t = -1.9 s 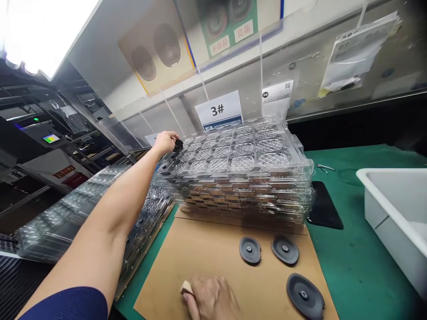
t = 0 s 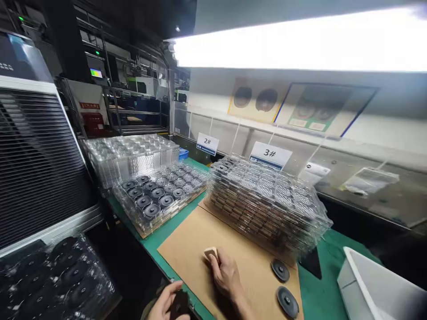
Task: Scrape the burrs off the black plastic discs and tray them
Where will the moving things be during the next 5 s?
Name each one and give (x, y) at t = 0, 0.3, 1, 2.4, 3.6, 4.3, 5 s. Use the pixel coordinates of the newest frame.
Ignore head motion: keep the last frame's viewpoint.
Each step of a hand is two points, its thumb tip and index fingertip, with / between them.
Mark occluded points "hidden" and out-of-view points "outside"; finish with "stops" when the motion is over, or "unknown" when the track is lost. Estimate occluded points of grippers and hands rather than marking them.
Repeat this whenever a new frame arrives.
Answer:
black plastic disc: (180, 304) outside outside outside outside outside outside
cream-colored scraper block: (211, 253) outside outside outside outside outside outside
right hand: (211, 253)/(211, 263) outside outside outside outside outside outside

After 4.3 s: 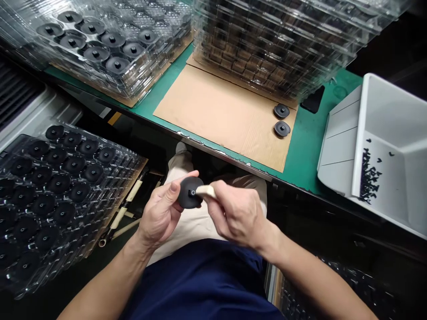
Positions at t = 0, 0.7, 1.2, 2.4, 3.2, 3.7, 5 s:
black plastic disc: (191, 193) (191, 209) (189, 193) (182, 184) (187, 193) (176, 179) (182, 179)
cream-colored scraper block: (206, 191) (189, 195) (197, 181) (199, 184) (189, 182) (196, 186) (203, 173)
left hand: (178, 179)/(193, 177) (184, 182)/(198, 193) (179, 178)/(195, 182) (170, 178)/(182, 167) (176, 180)/(189, 178) (169, 181)/(171, 159) (173, 179)/(178, 163)
right hand: (207, 198)/(212, 204) (204, 192)/(203, 195) (205, 185)/(207, 189) (203, 194)/(210, 197) (199, 189)/(201, 191) (200, 190)/(207, 196) (204, 187)/(211, 193)

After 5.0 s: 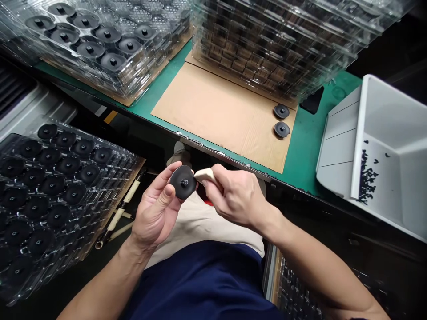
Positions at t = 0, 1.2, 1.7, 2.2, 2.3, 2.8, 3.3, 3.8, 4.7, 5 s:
black plastic disc: (183, 182) (193, 197) (183, 179) (187, 191) (188, 195) (186, 196) (181, 178) (188, 189) (194, 195) (194, 185)
cream-colored scraper block: (204, 175) (196, 186) (201, 191) (204, 182) (202, 184) (190, 186) (199, 189) (202, 181) (202, 176) (203, 181)
left hand: (173, 182)/(179, 165) (182, 186)/(196, 180) (190, 197)/(176, 164) (175, 188)/(188, 170) (175, 186)/(191, 173) (175, 182)/(190, 174) (169, 177)/(175, 161) (174, 179)/(189, 170) (183, 182)/(199, 178) (197, 193)/(194, 164)
right hand: (205, 191)/(212, 196) (205, 198)/(208, 197) (203, 199)/(210, 205) (208, 193)/(216, 198) (207, 195)/(214, 197) (200, 195)/(205, 197) (203, 199)/(213, 205) (204, 191)/(213, 194) (209, 185)/(212, 190) (206, 190)/(214, 198)

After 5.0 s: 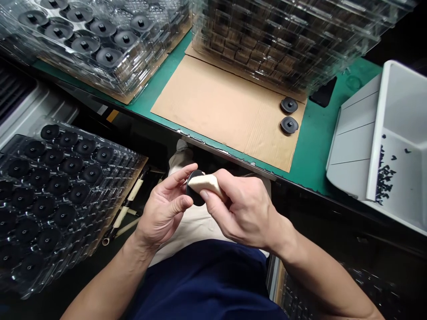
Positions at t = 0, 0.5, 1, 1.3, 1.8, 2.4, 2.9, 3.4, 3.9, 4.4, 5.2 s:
black plastic disc: (195, 188) (193, 182) (193, 181) (193, 180) (195, 182) (198, 184) (198, 184) (199, 184) (202, 184) stops
cream-colored scraper block: (204, 184) (205, 190) (207, 189) (210, 187) (213, 182) (213, 179) (213, 180) (214, 180) (217, 180) stops
left hand: (197, 197)/(194, 165) (190, 187)/(189, 163) (189, 184)/(189, 162) (189, 184)/(189, 161) (190, 183)/(192, 161) (191, 184)/(196, 165) (191, 183)/(197, 165) (193, 181)/(200, 165) (195, 179)/(202, 165) stops
right hand: (207, 194)/(216, 201) (209, 199)/(213, 205) (211, 198)/(216, 203) (214, 195)/(222, 202) (215, 190)/(220, 195) (216, 187)/(225, 195) (215, 189)/(224, 196) (216, 188)/(225, 195) (218, 189)/(228, 196) stops

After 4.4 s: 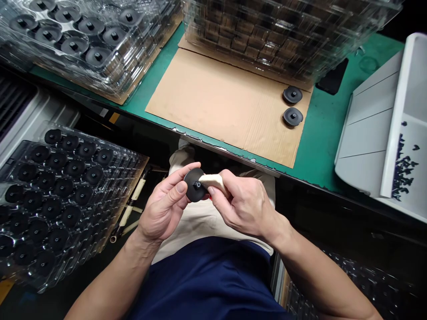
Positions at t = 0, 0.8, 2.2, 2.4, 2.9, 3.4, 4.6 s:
black plastic disc: (195, 185) (194, 186) (183, 189) (188, 192) (191, 196) (190, 196) (151, 193)
cream-colored scraper block: (212, 180) (212, 181) (224, 180) (208, 200) (206, 204) (203, 189) (175, 193)
left hand: (188, 180)/(197, 164) (186, 182)/(196, 164) (169, 180)/(187, 168) (175, 181)/(191, 169) (179, 182)/(195, 175) (180, 181)/(196, 176) (133, 191)/(153, 168)
right hand: (214, 189)/(224, 196) (214, 191)/(223, 197) (224, 191)/(218, 184) (212, 205)/(211, 205) (210, 203)/(220, 211) (207, 199)/(216, 203) (177, 195)/(192, 205)

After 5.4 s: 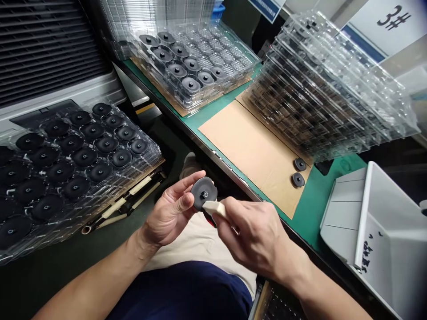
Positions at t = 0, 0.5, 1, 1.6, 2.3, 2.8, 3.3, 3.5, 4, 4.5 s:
black plastic disc: (204, 194) (210, 194) (210, 187) (212, 191) (222, 208) (229, 213) (248, 191) (274, 201) (285, 203) (336, 135)
cream-colored scraper block: (213, 208) (225, 194) (219, 208) (230, 192) (235, 174) (260, 159) (259, 159) (260, 159) (262, 160) (253, 131)
left hand: (196, 193)/(203, 173) (204, 194)/(210, 175) (209, 199)/(203, 167) (205, 193)/(207, 171) (212, 199)/(223, 186) (243, 218)/(236, 208) (251, 188)/(243, 180) (261, 210)/(279, 215) (268, 204)/(291, 205) (323, 124)/(346, 128)
right hand: (224, 207)/(231, 219) (226, 202)/(235, 214) (228, 207)/(237, 219) (230, 210)/(240, 218) (244, 179)/(235, 175) (259, 162)/(258, 167) (262, 160)/(258, 163) (262, 162)/(257, 164) (263, 163)/(257, 166) (255, 135)/(250, 138)

